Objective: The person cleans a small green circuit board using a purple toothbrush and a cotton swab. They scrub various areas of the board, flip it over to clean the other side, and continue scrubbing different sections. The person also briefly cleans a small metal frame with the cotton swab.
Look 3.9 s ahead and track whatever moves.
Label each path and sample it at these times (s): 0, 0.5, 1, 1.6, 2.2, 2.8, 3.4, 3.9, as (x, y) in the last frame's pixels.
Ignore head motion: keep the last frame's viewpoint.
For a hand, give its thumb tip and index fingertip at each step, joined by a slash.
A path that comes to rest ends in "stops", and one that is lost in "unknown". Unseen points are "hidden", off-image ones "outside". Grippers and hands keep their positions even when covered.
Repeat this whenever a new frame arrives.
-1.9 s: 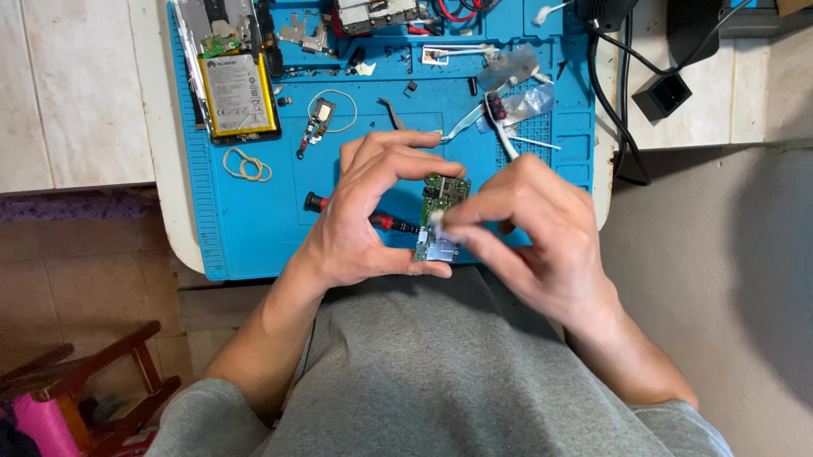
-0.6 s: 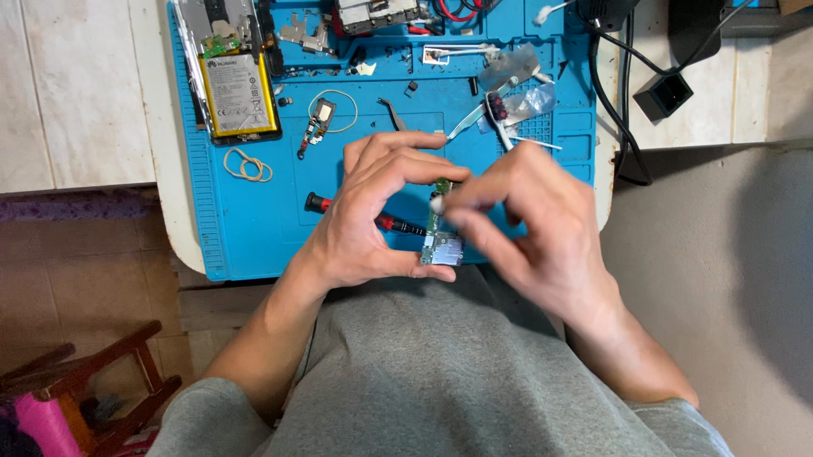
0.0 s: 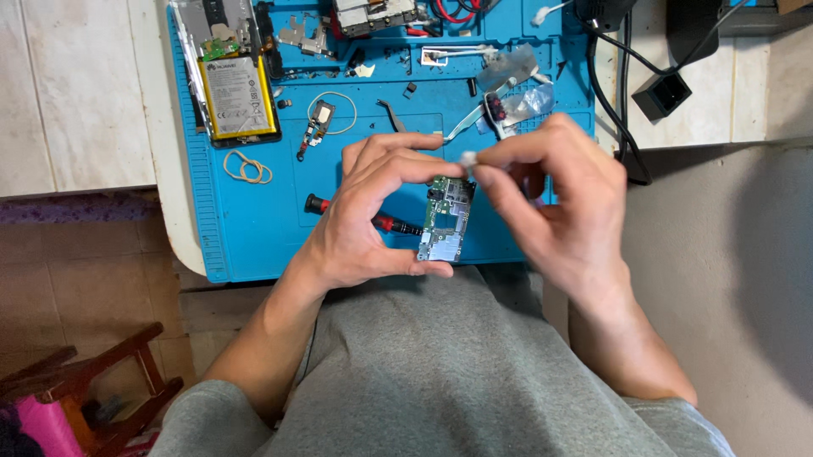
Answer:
small green circuit board: (445, 218) (439, 213) (387, 174) (452, 227) (467, 195) (470, 210) (473, 214) (477, 234)
white cotton wad: (467, 160) (478, 182) (515, 182) stops
left hand: (453, 281)/(454, 173) (448, 276)/(451, 167) (421, 222)/(378, 128) (456, 278)/(465, 171) (459, 232)/(450, 162) (453, 243)/(450, 178) (450, 251)/(460, 201) (430, 278)/(465, 237)
right hand: (471, 174)/(480, 173) (481, 194)/(493, 196) (515, 173)/(517, 168) (450, 225)/(444, 172) (459, 226)/(485, 165) (459, 251)/(482, 179) (462, 258)/(495, 182) (466, 280)/(495, 197)

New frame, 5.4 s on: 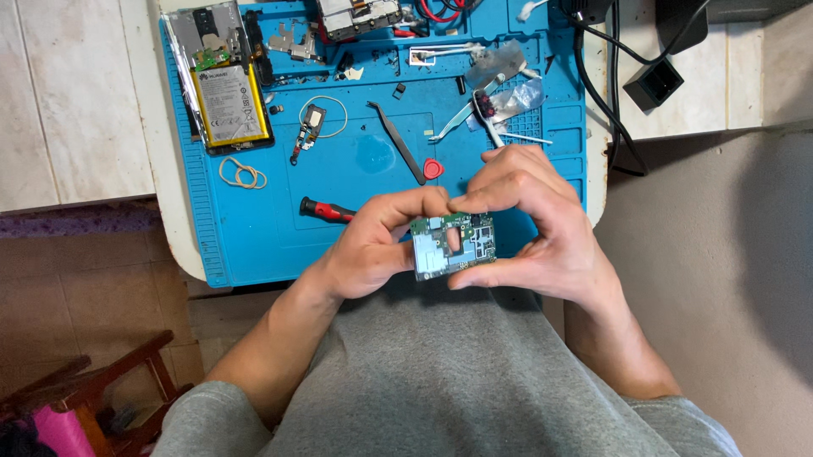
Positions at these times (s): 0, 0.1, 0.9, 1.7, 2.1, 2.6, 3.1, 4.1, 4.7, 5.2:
small green circuit board: (453, 245) (456, 240) (448, 214) (450, 210) (400, 160) (472, 161) (529, 146) (447, 178) stops
shiny silver tweezers: (455, 121) (455, 121) (455, 121) (455, 121) (455, 121) (455, 121) (455, 121) (447, 116) (467, 81) (476, 95)
dark curved tweezers: (401, 146) (401, 146) (401, 146) (401, 146) (401, 146) (401, 146) (401, 146) (412, 115) (395, 100) (395, 100)
red plastic pry pick: (432, 169) (432, 169) (432, 169) (432, 169) (432, 169) (432, 169) (432, 169) (413, 130) stops
left hand: (441, 250)/(452, 243) (437, 241)/(450, 233) (458, 248)/(443, 183) (451, 243)/(441, 179) (406, 198)/(380, 133) (449, 205)/(437, 138) (443, 170)/(428, 145) (404, 146)/(403, 130) (399, 129)/(392, 106) (465, 90)/(454, 54)
right hand: (455, 290)/(461, 208) (455, 287)/(466, 205) (460, 221)/(470, 202) (461, 247)/(468, 216) (514, 185)/(514, 173) (469, 194)/(498, 137) (526, 175)/(562, 125) (458, 119)/(466, 91) (456, 75)/(466, 63) (488, 79)/(483, 73)

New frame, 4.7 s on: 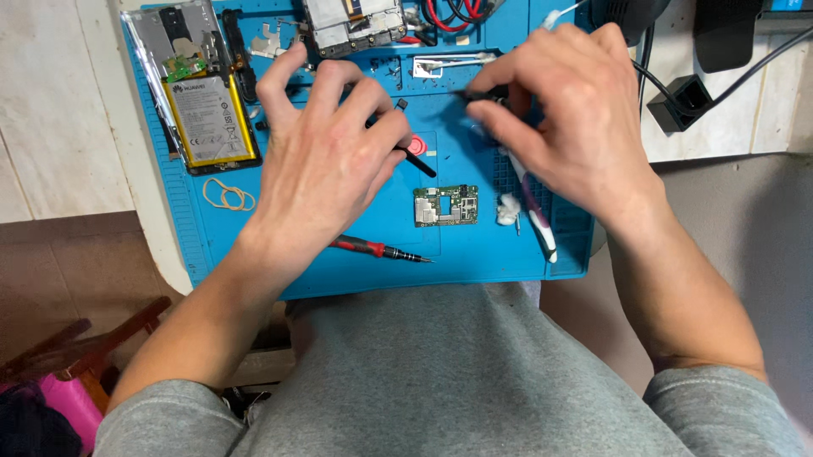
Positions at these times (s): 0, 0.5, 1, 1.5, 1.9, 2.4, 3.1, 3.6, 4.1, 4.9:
small green circuit board: (446, 206) (446, 206) (446, 206) (446, 206) (446, 206) (446, 206) (459, 205) (441, 200) (318, 158) (317, 151)
white cotton wad: (508, 209) (508, 209) (508, 209) (513, 214) (513, 215) (475, 220) (511, 165) (551, 127) (405, 202) (415, 179)
shiny silver tweezers: (478, 94) (488, 130) (490, 175) (596, 160) (554, 205) (519, 220) (545, 176) (583, 152) (434, 192) (456, 180)
dark curved tweezers: (415, 161) (415, 161) (415, 161) (415, 161) (415, 161) (415, 161) (415, 161) (415, 161) (415, 161) (374, 172)
left hand: (399, 151)/(392, 132) (479, 162)/(468, 116) (490, 169)/(456, 169) (512, 237)/(521, 191) (518, 230)/(498, 214) (469, 227)/(461, 217) (453, 232)/(487, 158) (439, 211)/(474, 118) (324, 180)/(252, 102) (326, 179)/(264, 99)
right hand: (466, 104)/(478, 89) (505, 139)/(499, 122) (498, 200)/(498, 183) (615, 181)/(616, 170) (565, 222)/(564, 207) (515, 237)/(524, 215) (563, 192)/(533, 178) (592, 177)/(592, 149) (441, 196)/(440, 189) (449, 189)/(457, 173)

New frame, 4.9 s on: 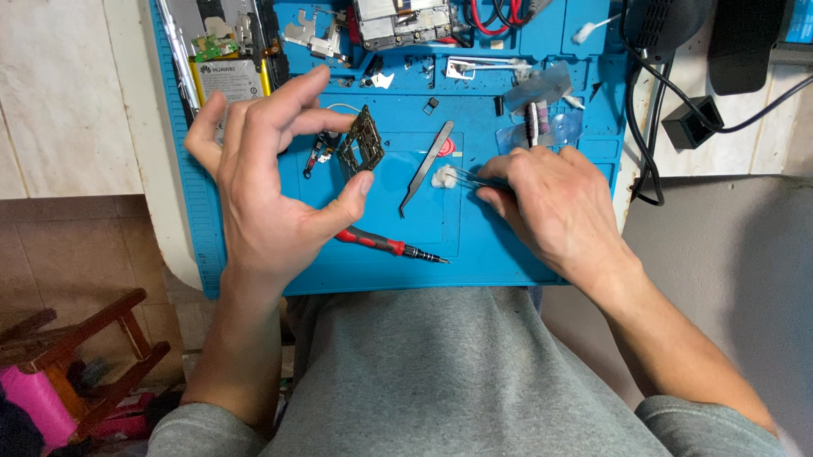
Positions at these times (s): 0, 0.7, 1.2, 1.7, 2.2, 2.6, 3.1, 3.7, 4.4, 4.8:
small green circuit board: (361, 142) (395, 159) (372, 162) (388, 164) (381, 153) (367, 155) (366, 153) (383, 153) (369, 152) (370, 151)
white cotton wad: (445, 178) (441, 164) (414, 211) (446, 163) (408, 178) (387, 191) (400, 209) (434, 207) (386, 190) (401, 172)
shiny silver tweezers: (480, 182) (473, 167) (444, 210) (477, 168) hidden hidden hidden (467, 205) (411, 191) (431, 176)
dark curved tweezers: (427, 166) (409, 125) stops
left hand: (373, 171)/(321, 84) (396, 195)/(363, 73) (375, 199)/(332, 82) (387, 200)/(359, 89) (382, 191)/(349, 81) (366, 190)/(328, 83) (366, 191)/(329, 86) (381, 191)/(349, 85) (370, 186)/(327, 84) (372, 187)/(331, 85)
right hand: (480, 190)/(488, 174) (473, 173)/(486, 183) (455, 199)/(467, 210) (474, 180)/(490, 189) (445, 182)/(459, 190) (421, 183)/(437, 194) (438, 196)/(455, 209) (472, 205)/(488, 210) (418, 180)/(441, 192) (431, 177)/(451, 190)

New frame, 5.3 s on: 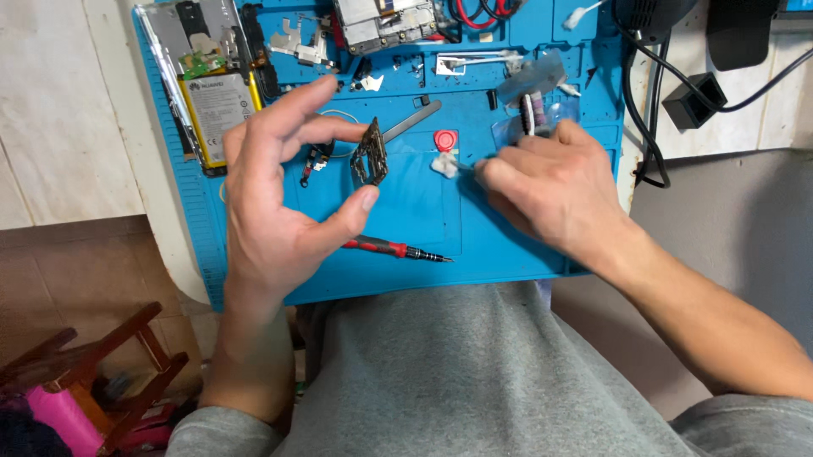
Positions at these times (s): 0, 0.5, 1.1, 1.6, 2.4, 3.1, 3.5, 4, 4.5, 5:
small green circuit board: (370, 154) (365, 153) (356, 155) (357, 155) (371, 153) (367, 151) (366, 153) (364, 155) (359, 154) (348, 163)
white cotton wad: (446, 164) (440, 162) (395, 179) (414, 177) (423, 186) (431, 174) (429, 183) (429, 192) (423, 189) (380, 215)
shiny silver tweezers: (476, 168) (470, 164) (457, 172) (446, 180) (454, 184) (465, 189) (459, 183) (454, 189) (448, 189) (402, 215)
left hand: (373, 193)/(331, 93) (369, 190)/(324, 89) (362, 190)/(312, 91) (364, 190)/(314, 90) (377, 189)/(336, 89) (372, 187)/(327, 86) (372, 187)/(328, 91) (371, 188)/(327, 93) (371, 187)/(323, 91) (361, 186)/(310, 95)
right hand: (476, 181)/(497, 198) (470, 179)/(487, 191) (425, 180)/(448, 196) (440, 182)/(463, 192) (455, 197)/(466, 191) (469, 200)/(480, 183) (464, 180)/(497, 187) (452, 185)/(488, 187) (441, 197)/(474, 183) (396, 205)/(431, 195)

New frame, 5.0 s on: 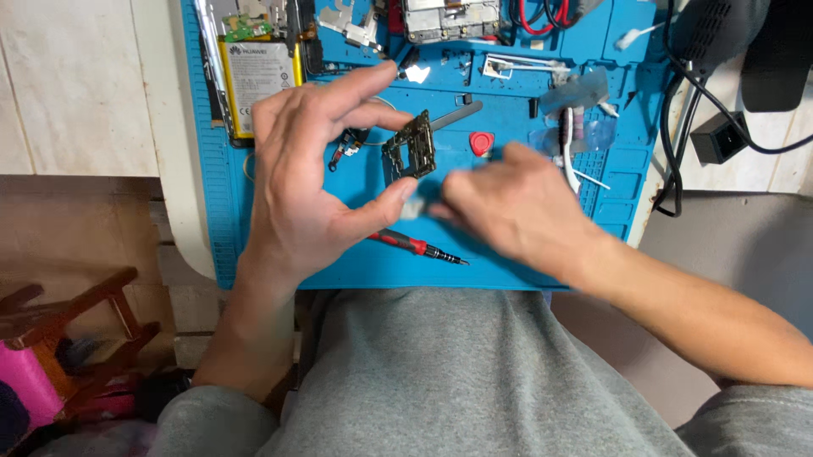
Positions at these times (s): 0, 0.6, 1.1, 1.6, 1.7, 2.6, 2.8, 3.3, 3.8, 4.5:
small green circuit board: (409, 149) (418, 149) (441, 186) (509, 227) (516, 233) (557, 259) (551, 258) (504, 219) (511, 224) (511, 224)
white cotton wad: (413, 207) (459, 187) (514, 156) (544, 186) (538, 192) (577, 199) (647, 184) (613, 187) (536, 195) (485, 191)
shiny silver tweezers: (436, 209) (482, 189) (549, 161) (598, 227) (596, 229) (630, 242) (639, 236) (664, 220) (581, 229) (602, 210)
left hand: (415, 174)/(380, 72) (428, 175)/(394, 80) (448, 196)/(449, 119) (486, 220)/(546, 174) (496, 223)/(557, 178) (552, 269)/(553, 192) (547, 263)/(552, 191) (482, 242)/(534, 172) (518, 251)/(528, 164) (500, 198)/(483, 195)
right hand: (431, 199)/(467, 193) (480, 211)/(522, 207) (541, 170)/(562, 162) (543, 220)/(558, 215) (539, 220)/(551, 224) (579, 221)/(575, 228) (646, 217)/(587, 222) (640, 214)/(581, 206) (570, 208)/(558, 227) (562, 205)/(570, 183)

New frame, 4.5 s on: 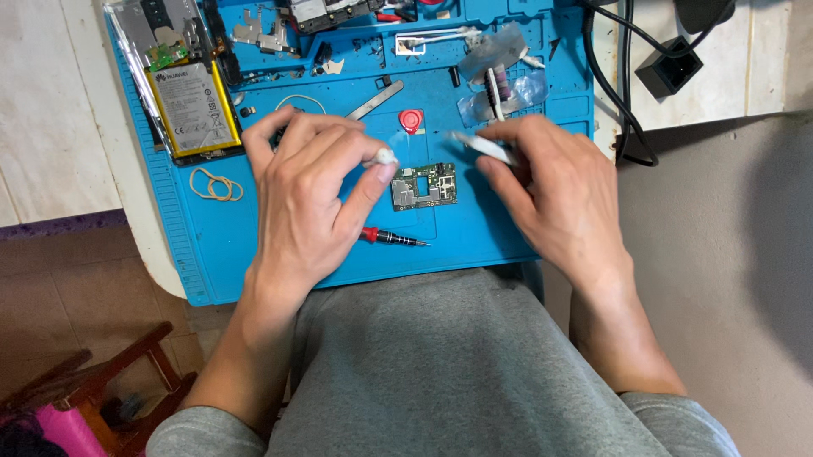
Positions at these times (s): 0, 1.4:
white cotton wad: (384, 157) (416, 145)
shiny silver tweezers: (490, 150) (466, 117)
purple and white toothbrush: (499, 114) (492, 191)
left hand: (394, 160)/(389, 164) (412, 155)/(423, 158)
right hand: (481, 163)/(486, 141) (515, 209)/(503, 209)

